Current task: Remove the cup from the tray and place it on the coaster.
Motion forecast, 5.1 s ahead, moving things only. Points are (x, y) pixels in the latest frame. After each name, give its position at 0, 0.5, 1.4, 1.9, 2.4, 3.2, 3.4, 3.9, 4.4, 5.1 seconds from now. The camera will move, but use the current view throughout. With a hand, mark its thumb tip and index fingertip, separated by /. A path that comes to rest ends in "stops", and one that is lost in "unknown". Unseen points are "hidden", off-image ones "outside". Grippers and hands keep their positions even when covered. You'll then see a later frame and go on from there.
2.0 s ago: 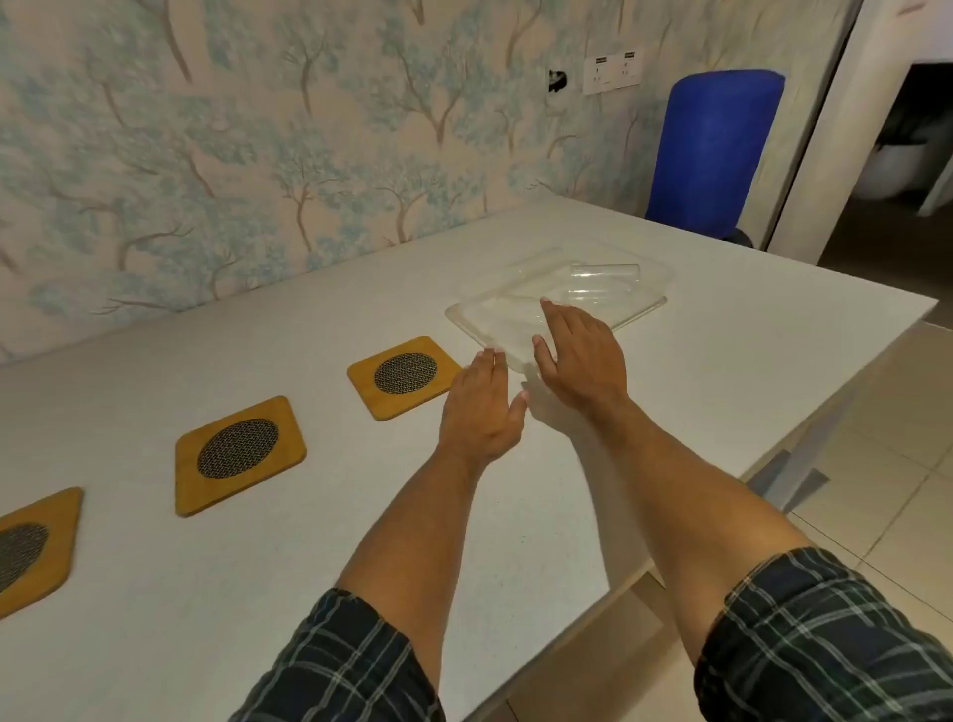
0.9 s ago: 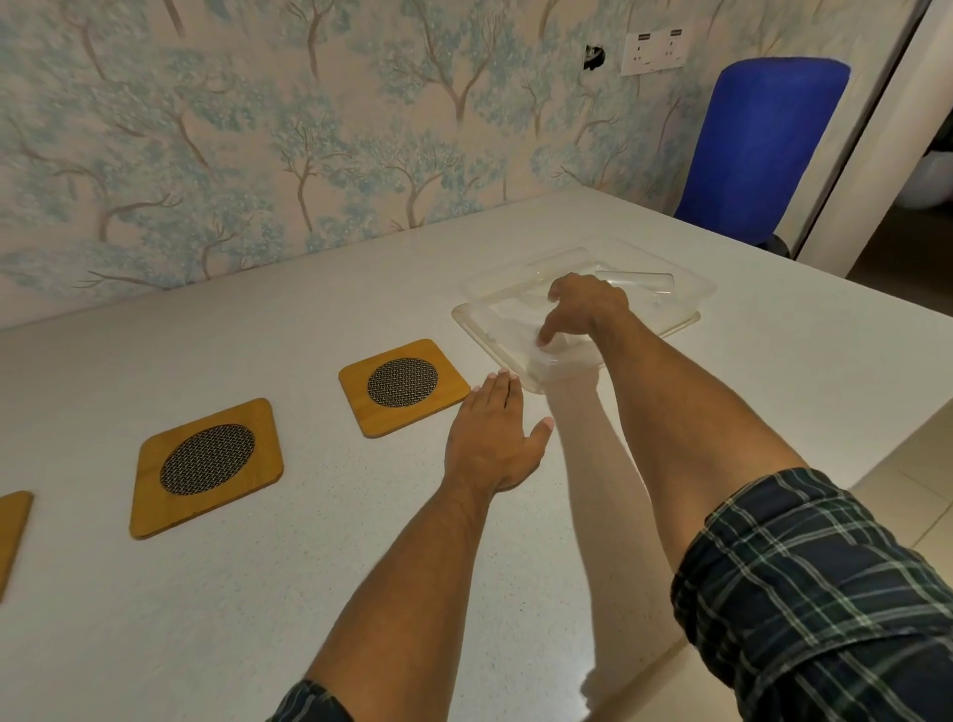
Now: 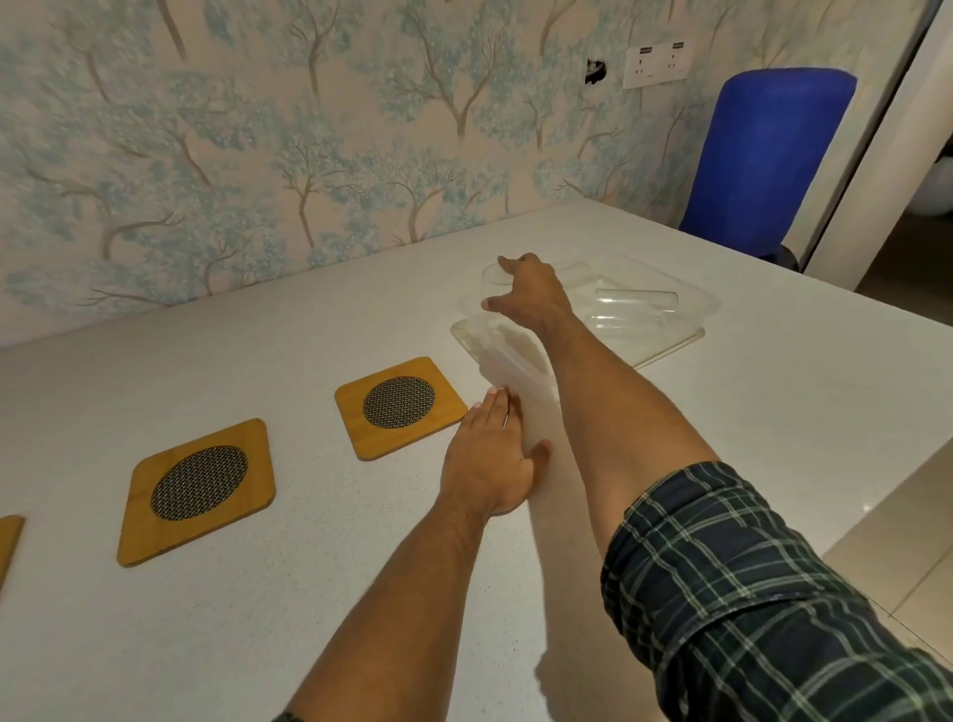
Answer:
clear glass cup: (575, 287) (575, 287) (543, 300) (553, 278) (556, 286) stops
clear glass cup: (636, 305) (636, 305) (636, 305) (636, 305) (636, 305) (639, 305) (636, 303) (624, 267) (609, 272) (607, 271)
right hand: (482, 301)/(507, 258) (564, 252)/(560, 238) (559, 302)/(545, 274) (536, 278)/(571, 249) (534, 277)/(573, 256) (654, 331)/(654, 299) (650, 328)/(653, 299) (604, 282)/(642, 244) (596, 269)/(636, 233) (609, 275)/(625, 235)

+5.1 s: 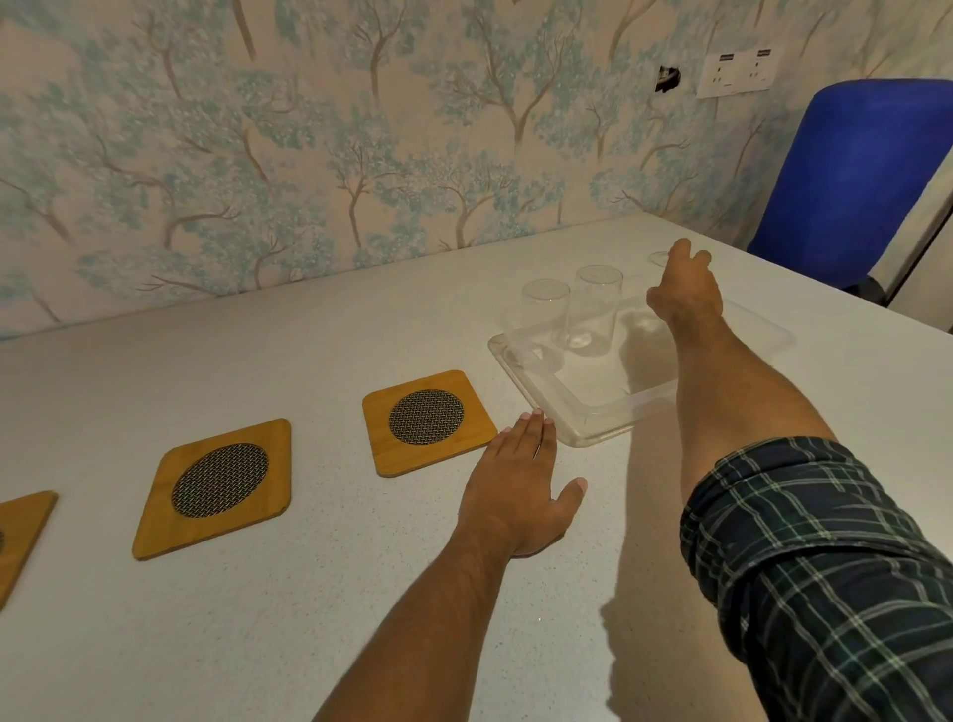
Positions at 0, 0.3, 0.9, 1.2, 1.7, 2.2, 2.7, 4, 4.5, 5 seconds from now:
clear glass cup: (543, 319) (543, 319) (543, 319) (543, 319) (541, 321) (540, 318) (540, 299) (79, 463) outside outside
left hand: (577, 475)/(546, 415) (578, 475)/(547, 415) (575, 471)/(544, 411) (575, 469)/(538, 408) (574, 476)/(542, 409) (569, 485)/(544, 409) (574, 474)/(539, 424) outside outside outside
right hand: (657, 296)/(678, 254) (658, 294)/(678, 255) (539, 242)/(555, 217) (505, 289)/(535, 253) (517, 322)/(544, 276) (521, 326)/(543, 282) (521, 309)/(543, 252) outside/(38, 375) outside outside

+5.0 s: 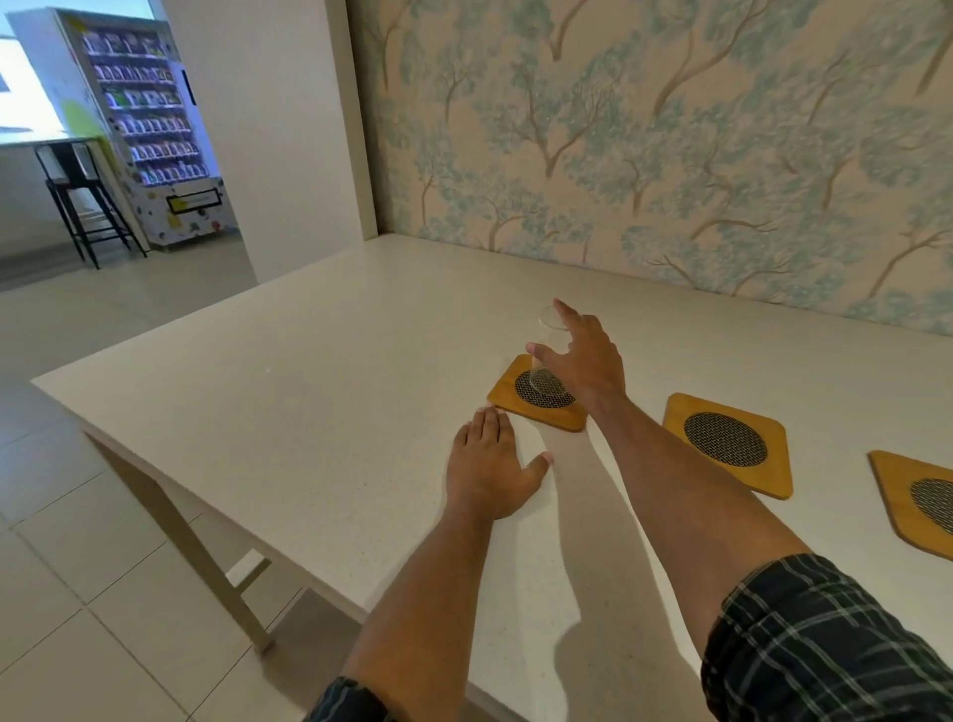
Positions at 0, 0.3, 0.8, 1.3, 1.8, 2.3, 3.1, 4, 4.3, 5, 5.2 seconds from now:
clear glass cup: outside outside outside outside outside outside outside outside outside (756, 396) (740, 400)
left hand: (547, 450)/(497, 405) (548, 449)/(497, 404) (549, 449)/(500, 407) (642, 470)/(622, 454) outside outside outside outside outside (685, 488)/(636, 432) (691, 490)/(640, 434)
right hand: (529, 344)/(557, 303) (524, 345)/(550, 307) (532, 342)/(578, 295) (729, 379)/(735, 358) outside outside outside outside outside (736, 389)/(781, 348) (721, 393)/(765, 352)

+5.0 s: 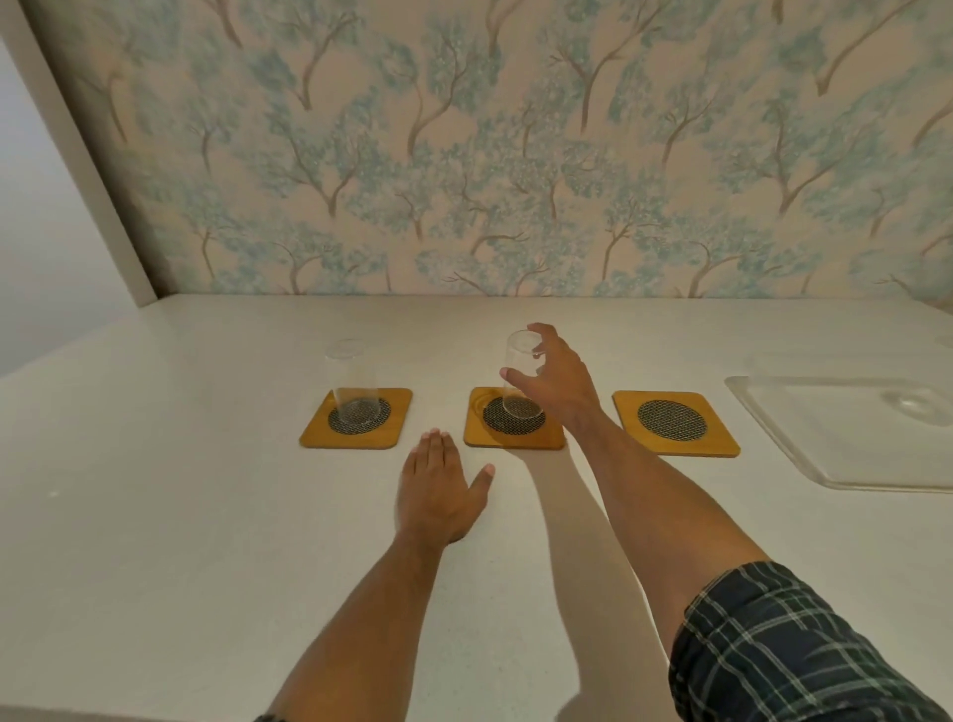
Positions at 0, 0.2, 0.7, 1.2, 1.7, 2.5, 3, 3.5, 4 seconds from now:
left hand: (486, 466)/(443, 431) (491, 466)/(447, 431) (492, 467)/(447, 431) (549, 473)/(533, 415) (765, 502)/(744, 436) (849, 501)/(802, 444) stops
right hand: (501, 372)/(527, 331) (494, 378)/(518, 337) (490, 379)/(517, 338) (594, 358)/(615, 327) (799, 378)/(818, 357) outside (916, 355)/outside (921, 354)/outside (916, 370)/outside

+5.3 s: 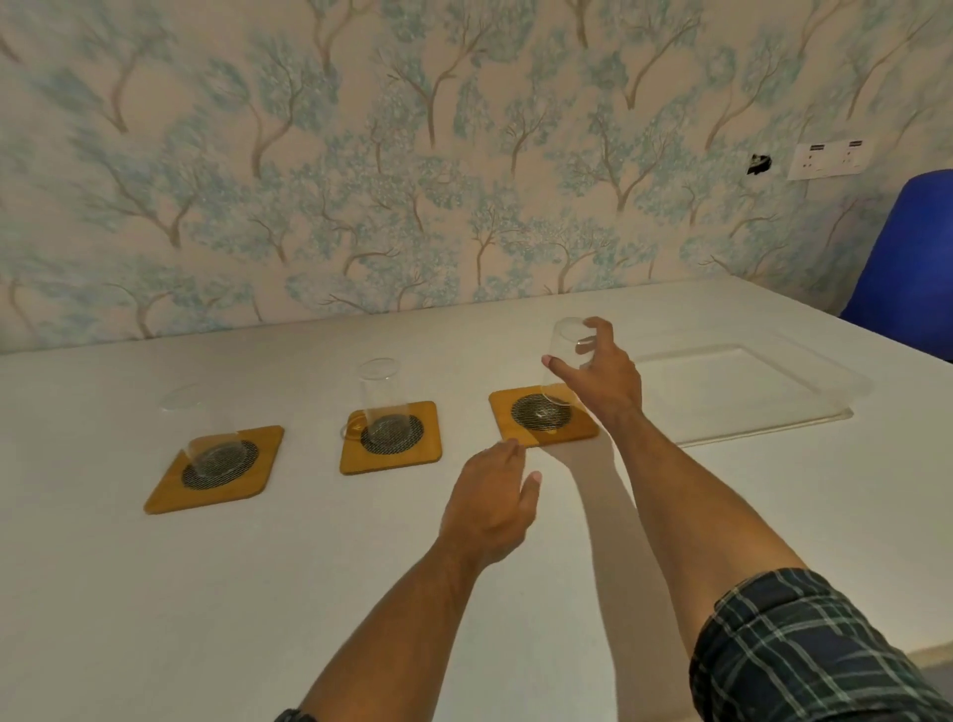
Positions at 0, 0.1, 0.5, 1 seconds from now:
clear glass cup: (569, 360) (554, 368) (542, 381) (541, 381)
left hand: (536, 471)/(519, 440) (518, 483)/(492, 444) (513, 505)/(478, 457) (513, 507)/(478, 459)
right hand: (545, 356)/(584, 325) (532, 366)/(570, 333) (521, 380)/(559, 346) (519, 383)/(558, 348)

